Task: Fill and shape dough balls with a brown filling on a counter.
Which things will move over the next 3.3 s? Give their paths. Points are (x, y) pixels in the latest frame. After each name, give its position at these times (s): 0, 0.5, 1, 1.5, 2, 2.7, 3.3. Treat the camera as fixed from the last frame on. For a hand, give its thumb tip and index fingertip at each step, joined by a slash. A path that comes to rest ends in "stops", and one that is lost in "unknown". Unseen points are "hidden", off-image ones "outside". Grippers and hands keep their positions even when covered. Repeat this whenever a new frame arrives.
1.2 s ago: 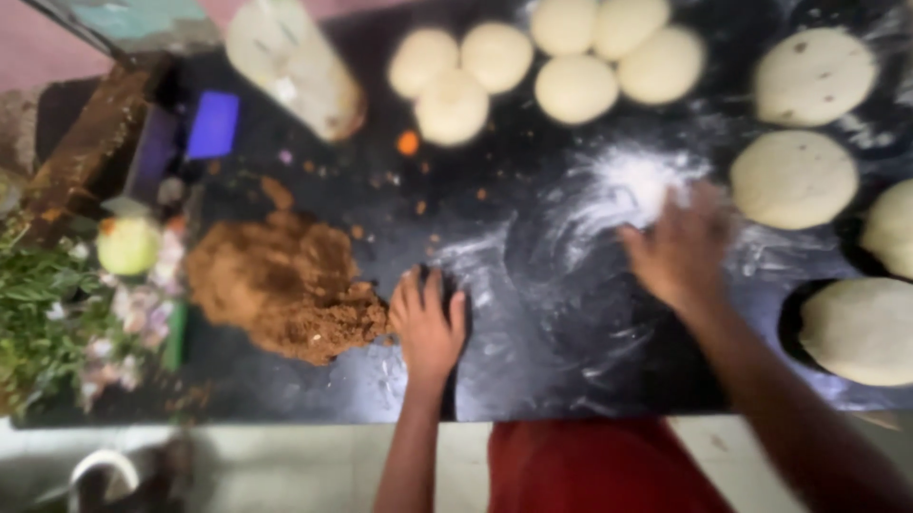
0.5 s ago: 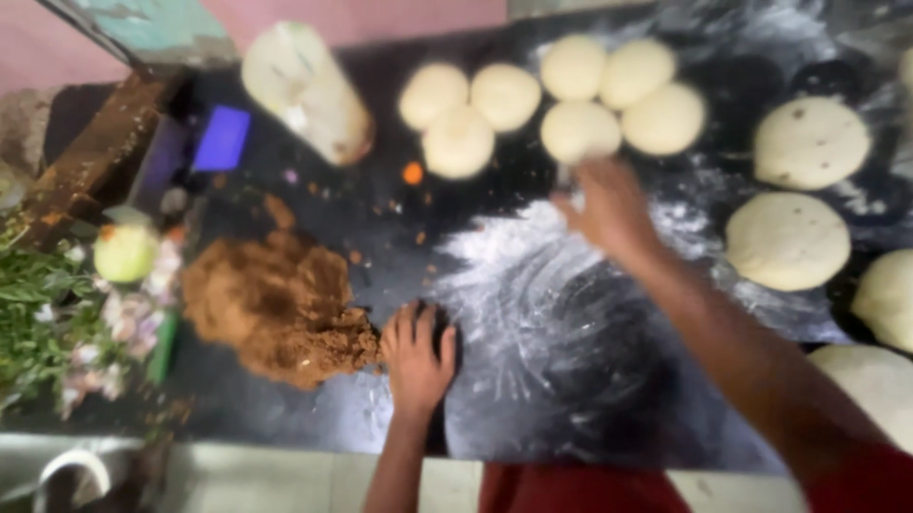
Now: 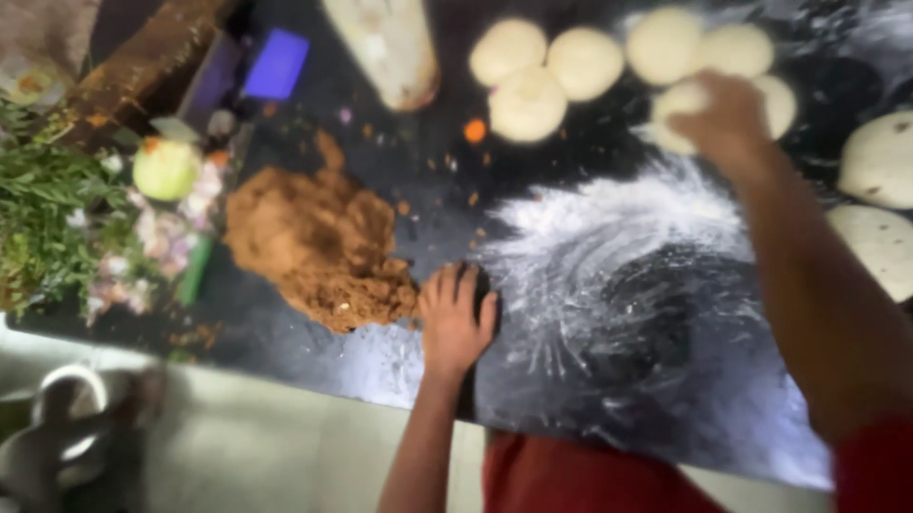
pale dough ball: (683, 114) (574, 293) (574, 293) (566, 302) (499, 314) stops
small lump of brown filling: hidden hidden hidden hidden hidden (376, 306) (395, 337)
left hand: (491, 295)/(472, 267) (484, 290)/(469, 262) (392, 329)/(385, 317) (251, 298)/(239, 290) (250, 295)/(240, 286) (253, 297)/(238, 288) (262, 290)/(246, 281)
right hand: (669, 123)/(696, 74) (592, 260)/(610, 216) (556, 217)/(577, 167) (537, 275)/(557, 238) (248, 279)/(245, 251) (356, 309)/(352, 298) (387, 357)/(379, 319)

